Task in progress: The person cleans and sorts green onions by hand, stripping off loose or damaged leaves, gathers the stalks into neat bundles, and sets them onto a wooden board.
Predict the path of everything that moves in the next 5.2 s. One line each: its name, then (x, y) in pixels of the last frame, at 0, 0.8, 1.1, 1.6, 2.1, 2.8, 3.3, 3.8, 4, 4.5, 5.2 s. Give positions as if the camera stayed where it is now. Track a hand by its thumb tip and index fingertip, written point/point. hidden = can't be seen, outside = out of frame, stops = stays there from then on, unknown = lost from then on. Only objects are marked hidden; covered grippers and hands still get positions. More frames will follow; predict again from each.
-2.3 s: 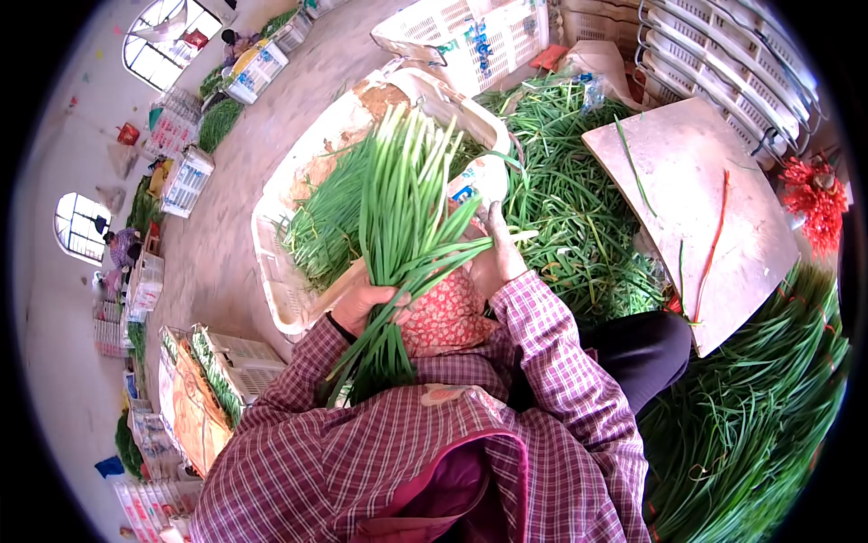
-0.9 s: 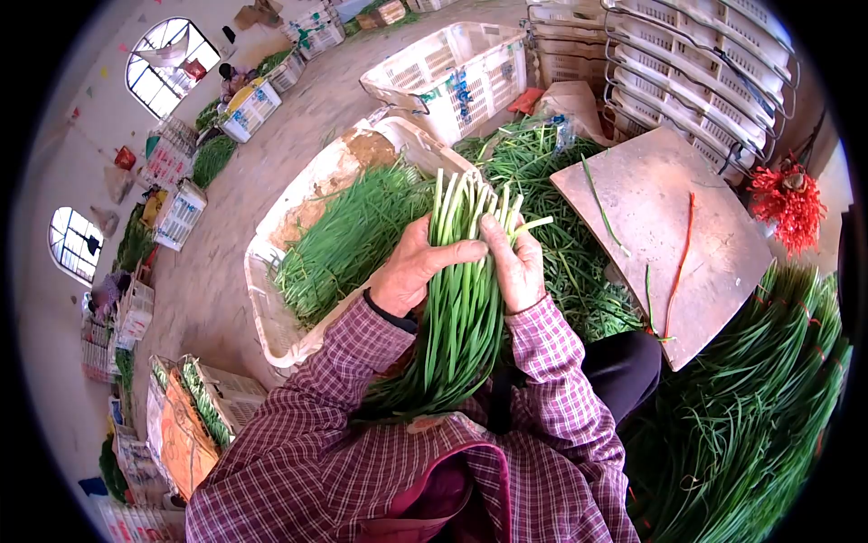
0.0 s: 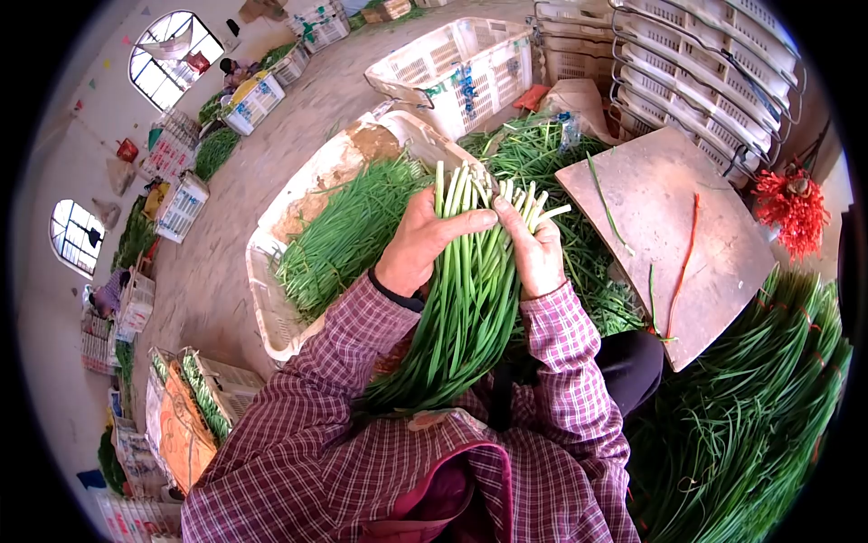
bunch of trimmed green onions: (468, 285) (457, 277) (375, 225) (470, 250) (484, 266) (505, 288) (503, 286) (516, 304) (497, 258) (436, 171) (472, 189)
left hand: (489, 221)/(490, 194) (387, 160)/(394, 151) (325, 125)/(332, 115) (460, 158)/(471, 141) (456, 180)/(461, 174) (510, 221)/(520, 196) (529, 229)/(539, 213) (536, 239)/(548, 211) (482, 141)/(493, 129) (343, 66)/(347, 58) (480, 113)/(478, 90)
right hand: (500, 205)/(495, 190) (631, 197)/(618, 194) (696, 208)/(698, 204) (480, 193)/(480, 167) (537, 180)/(537, 177) (497, 198)/(537, 145) (576, 165)/(581, 125) (502, 207)/(492, 171) (508, 207)/(517, 140) (605, 247)/(611, 208) (535, 187)/(539, 177)

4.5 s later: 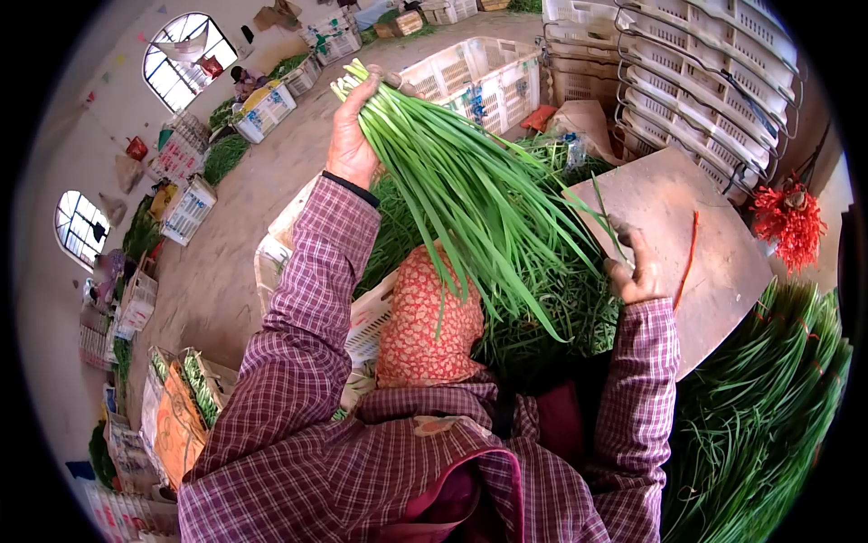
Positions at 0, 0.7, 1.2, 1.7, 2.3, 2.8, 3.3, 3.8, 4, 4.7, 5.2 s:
bunch of trimmed green onions: (454, 183) (489, 201) (531, 217) (577, 259) (526, 254) (431, 301) (425, 302) (426, 301) (422, 301) (420, 306) (417, 306)
left hand: (373, 80)/(376, 73) (499, 131)/(497, 110) (643, 291)/(635, 289) (683, 372)/(679, 358) (596, 403)/(603, 396) (485, 394)/(491, 390) (490, 388)/(492, 382) (486, 390)/(490, 380) (488, 386)/(484, 382) (468, 393)/(474, 390) (471, 392)/(468, 389)
right hand: (608, 259)/(614, 222) (546, 200)/(550, 191) (566, 276)/(581, 236) (550, 258)/(583, 208) (541, 275)/(562, 235) (486, 274)/(492, 273) (486, 278)/(485, 287) (507, 278)/(502, 281) (501, 281)/(491, 278) (481, 289)/(473, 276) (479, 291)/(477, 283)

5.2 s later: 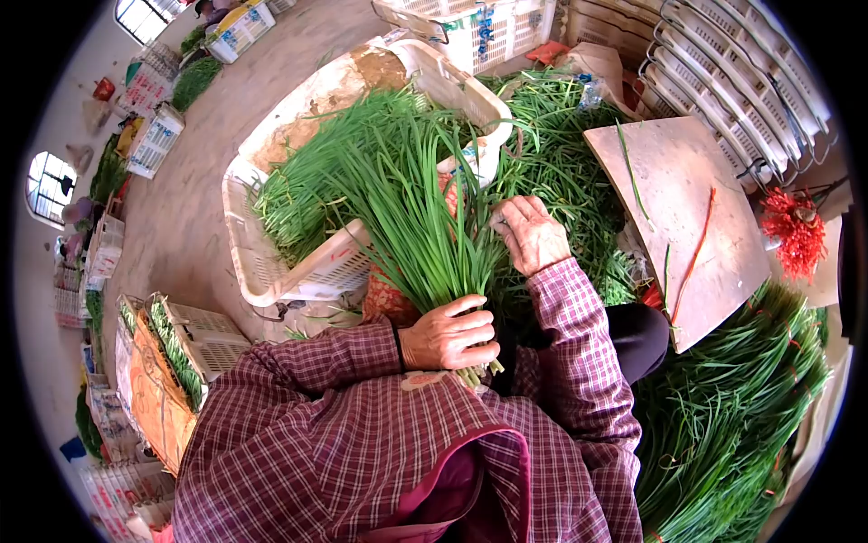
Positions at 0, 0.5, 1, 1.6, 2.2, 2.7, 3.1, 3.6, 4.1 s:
bunch of trimmed green onions: (427, 244) (433, 242) (439, 233) (446, 235) (440, 238) (432, 245) (436, 241) (447, 245) (450, 247)
left hand: (487, 350)/(486, 348) (483, 351)/(492, 345) (514, 325)/(515, 317) (512, 351)/(511, 343) (499, 360)/(498, 354) (513, 356)/(514, 353) (508, 357)/(506, 354) (504, 359)/(504, 352) (520, 354)/(529, 347)
right hand: (500, 231)/(499, 222) (510, 244)/(505, 237) (607, 271)/(605, 261) (631, 263)/(630, 246) (439, 184)/(433, 180) (422, 197)/(417, 176) (437, 176)/(441, 165) (493, 135)/(500, 135) (596, 116)/(611, 106)

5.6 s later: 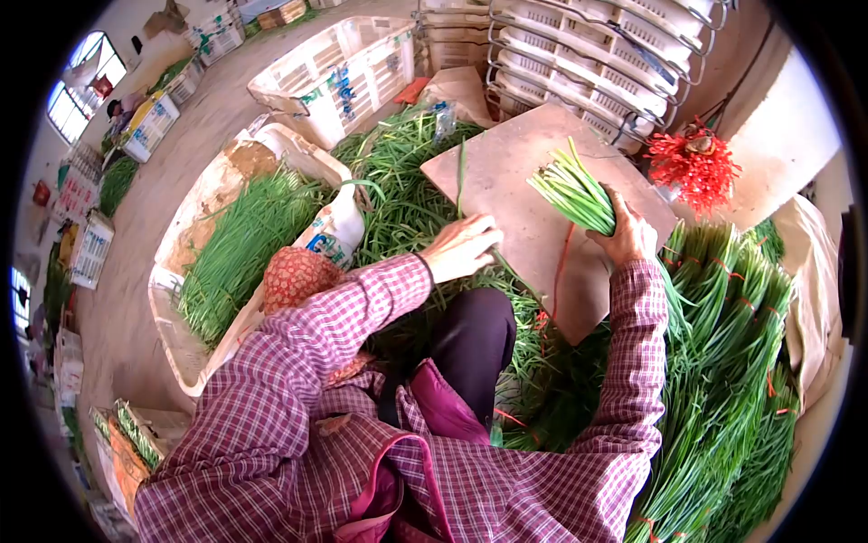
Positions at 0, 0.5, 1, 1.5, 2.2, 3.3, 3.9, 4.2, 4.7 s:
bunch of trimmed green onions: (604, 217) (590, 229) (573, 215) stops
bunch of green onions with yellowed leaves: hidden hidden hidden hidden hidden (244, 318) (222, 275) (219, 268) (223, 267)
white plastic crate of green onions: (251, 251) (251, 251) (254, 254) (252, 272) (244, 280) (236, 285) (242, 271) (246, 258) (246, 258)
left hand: (491, 257)/(492, 245) (243, 296)/(237, 284) (219, 379)/(203, 365) (220, 381)/(206, 370) (217, 382)/(206, 370) (210, 381)/(202, 368) (205, 355)/(192, 337) (214, 280)/(217, 267) (229, 279)/(229, 264)
right hand: (591, 234)/(603, 185) (563, 245)/(587, 186) (339, 212)/(339, 188) (220, 274)/(211, 264) (243, 328)/(220, 319) (255, 328)/(241, 322) (237, 278)/(229, 263) (244, 279)/(232, 262) (237, 263)/(239, 225)

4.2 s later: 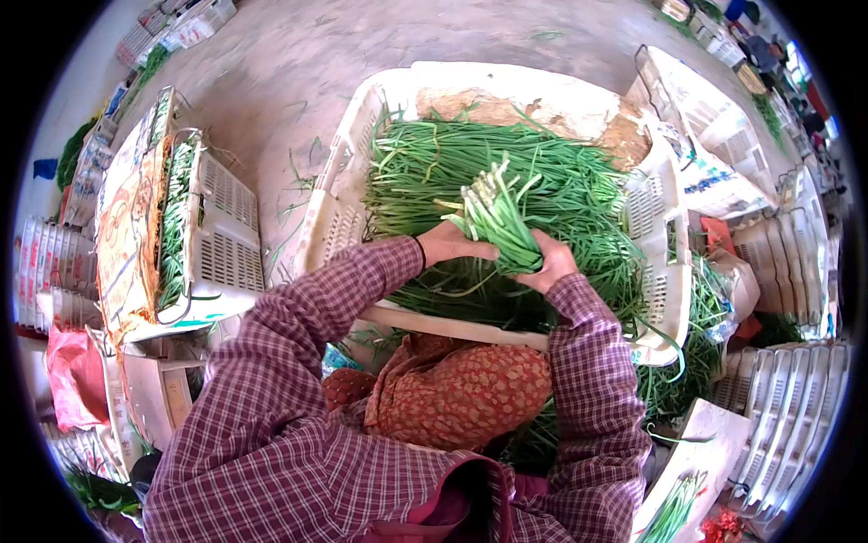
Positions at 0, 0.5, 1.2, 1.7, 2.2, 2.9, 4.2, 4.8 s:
bunch of green onions with yellowed leaves: (505, 228) (515, 243) (523, 227) (764, 311) (731, 499) outside (623, 536) (605, 508)
left hand: (497, 256)/(506, 227) (511, 277)/(522, 246) (518, 288)/(532, 225) (468, 292)/(511, 250) (673, 249)/(670, 189) outside outside/(595, 530) (520, 520)/(553, 487)
right hand: (511, 274)/(518, 234) (535, 269)/(569, 211) (498, 223)/(530, 186) unknown

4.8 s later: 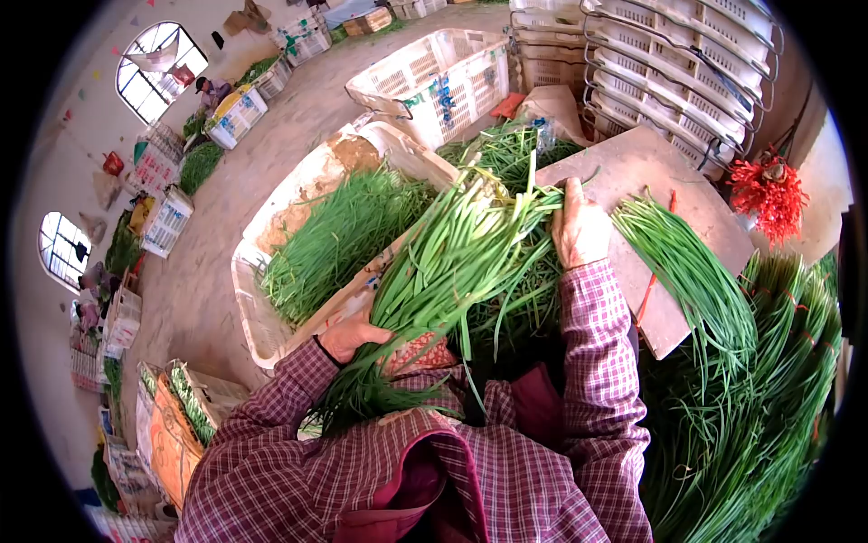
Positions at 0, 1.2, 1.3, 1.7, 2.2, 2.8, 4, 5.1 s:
bunch of green onions with yellowed leaves: (434, 271) (421, 240) (425, 240) (426, 246) (395, 236) (409, 233) (402, 237) (397, 251)
left hand: (396, 340)/(409, 307) (430, 251)/(440, 258) (435, 252)/(443, 263) (427, 254)/(442, 263) (398, 254)/(421, 255) (414, 269)/(434, 251) (395, 292)/(412, 272) (377, 322)/(405, 294)
right hand: (558, 201)/(567, 193) (484, 231)/(499, 212) (486, 238)/(500, 219) (520, 224)/(530, 215) (496, 225)/(490, 224) (528, 215)/(515, 215) (611, 186)/(595, 187) (458, 239)/(446, 216)

